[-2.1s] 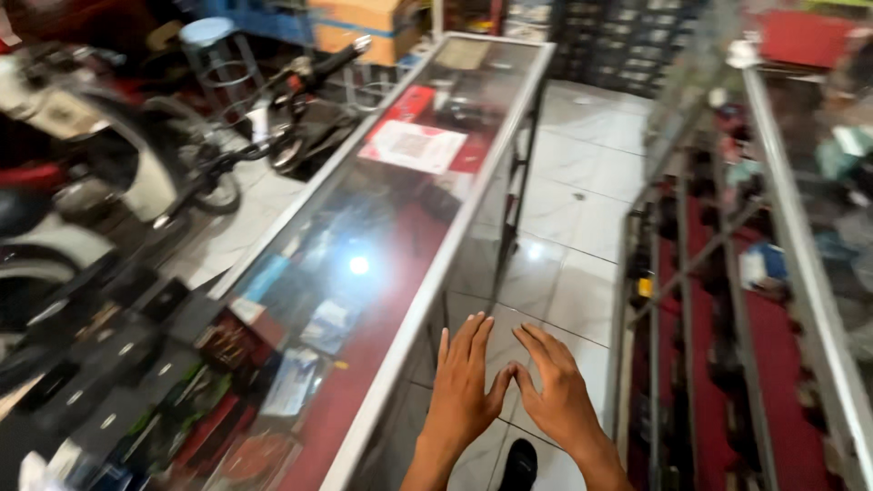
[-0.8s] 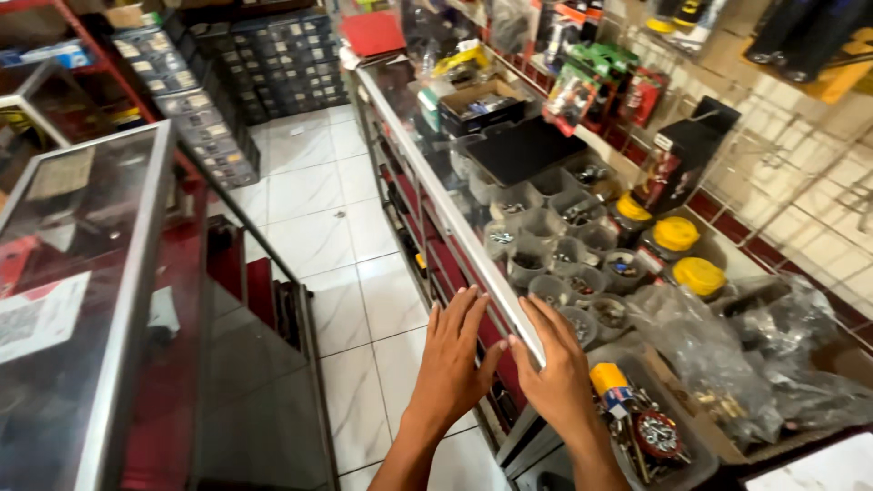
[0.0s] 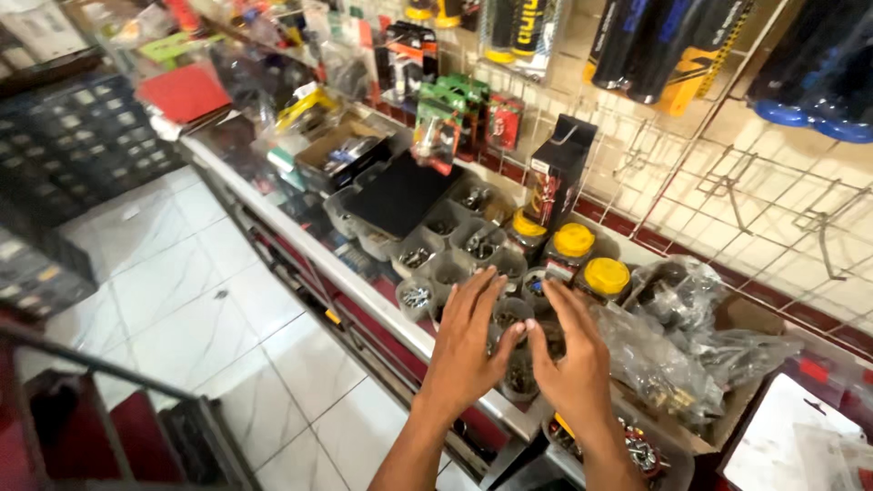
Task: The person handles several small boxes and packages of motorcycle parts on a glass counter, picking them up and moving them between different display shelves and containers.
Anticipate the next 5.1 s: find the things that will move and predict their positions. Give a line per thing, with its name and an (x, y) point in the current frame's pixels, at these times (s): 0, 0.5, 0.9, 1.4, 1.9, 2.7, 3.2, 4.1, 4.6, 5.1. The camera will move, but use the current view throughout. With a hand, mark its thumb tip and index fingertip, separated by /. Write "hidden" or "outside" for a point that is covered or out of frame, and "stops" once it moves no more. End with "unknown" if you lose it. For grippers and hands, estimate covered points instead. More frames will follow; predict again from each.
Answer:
tall black box with red and yellow print: (557, 177) (557, 177) (543, 175) (544, 182) (526, 205) (520, 201) (500, 240) (306, 372) outside outside
left hand: (518, 328)/(501, 277) (526, 205)/(517, 169) (534, 134)/(542, 125) (541, 137)/(544, 125) (543, 141)/(554, 139) (548, 136)/(555, 132) (490, 286)/(493, 225) (321, 406)/(291, 347) outside outside
right hand: (532, 321)/(548, 280) (532, 240)/(555, 200) (530, 210)/(571, 173) (532, 197)/(572, 162) (518, 217)/(562, 176) (515, 213)/(559, 169) (502, 256)/(536, 214) (336, 410)/(352, 342) outside/(101, 459) outside

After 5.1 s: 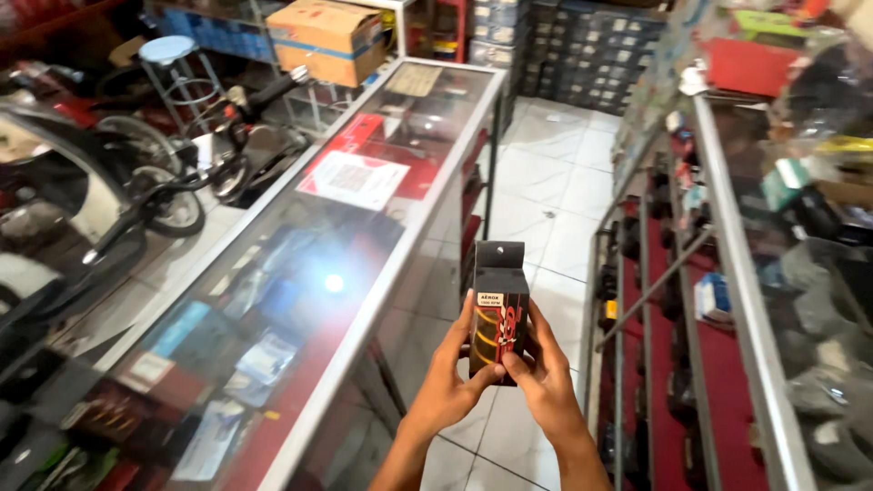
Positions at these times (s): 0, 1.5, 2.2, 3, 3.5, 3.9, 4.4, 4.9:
tall black box with red and yellow print: (498, 316) (160, 311) (98, 323) (78, 332) (86, 332) (86, 332) (86, 332) hidden
left hand: (504, 369)/(468, 290) (205, 354)/(145, 343) (100, 389)/(51, 383) (107, 386)/(58, 377) (180, 357)/(149, 336) (256, 341)/(245, 321) (422, 306)/(423, 302) (612, 291)/(617, 267)
right hand: (506, 353)/(525, 299) (206, 333)/(178, 299) (146, 344)/(108, 306) (145, 351)/(105, 309) (194, 345)/(168, 313) (278, 329)/(262, 300) (439, 302)/(439, 297) (629, 290)/(635, 274)

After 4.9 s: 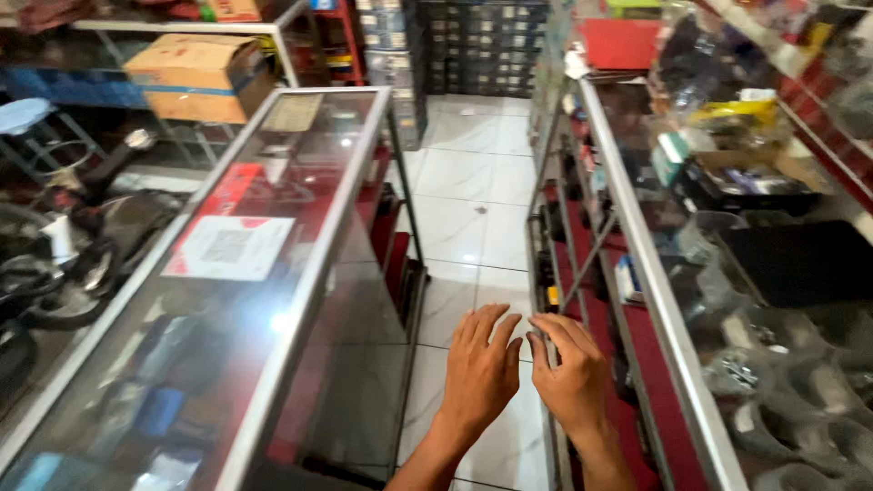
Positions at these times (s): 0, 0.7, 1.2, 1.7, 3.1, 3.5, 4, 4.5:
left hand: (515, 341)/(514, 315) (664, 336)/(675, 300) (768, 315)/(801, 281) (838, 291)/outside outside outside outside outside
right hand: (533, 335)/(536, 317) (683, 336)/(696, 304) (788, 318)/(817, 292) (867, 295)/outside outside outside outside outside

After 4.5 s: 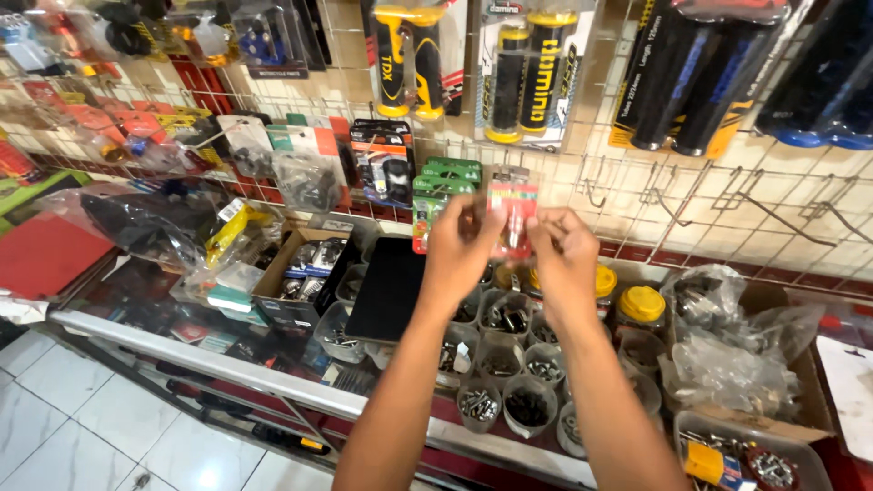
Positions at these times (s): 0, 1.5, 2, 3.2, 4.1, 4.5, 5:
small red bulb blister pack: (511, 215) outside outside hidden hidden hidden hidden
left hand: (500, 215)/(495, 210) outside outside unknown
right hand: (533, 219)/(528, 219) outside outside unknown

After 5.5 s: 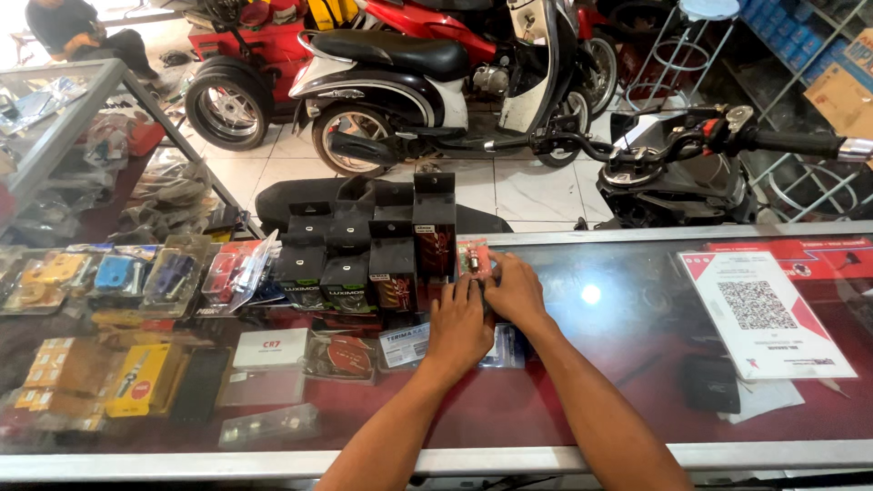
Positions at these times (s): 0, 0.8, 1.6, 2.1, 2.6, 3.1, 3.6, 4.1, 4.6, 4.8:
left hand: (489, 316)/(475, 283) (489, 310)/(478, 271) outside/(656, 456) outside unknown
right hand: (488, 279)/(487, 254) (487, 286)/(498, 256) outside outside unknown

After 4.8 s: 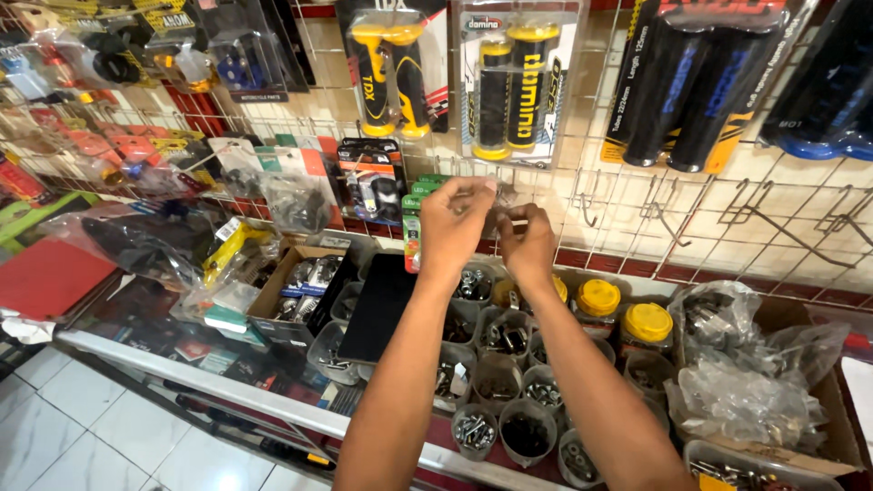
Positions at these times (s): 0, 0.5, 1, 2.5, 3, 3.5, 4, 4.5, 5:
small grey bulb blister pack: (503, 213) (496, 228) (496, 226) outside outside outside hidden hidden hidden
left hand: (491, 187)/(491, 185) (488, 196)/(482, 182) (496, 185)/(501, 201) outside outside unknown
right hand: (501, 216)/(511, 214) (505, 227)/(501, 232) (514, 212)/(497, 210) outside outside unknown

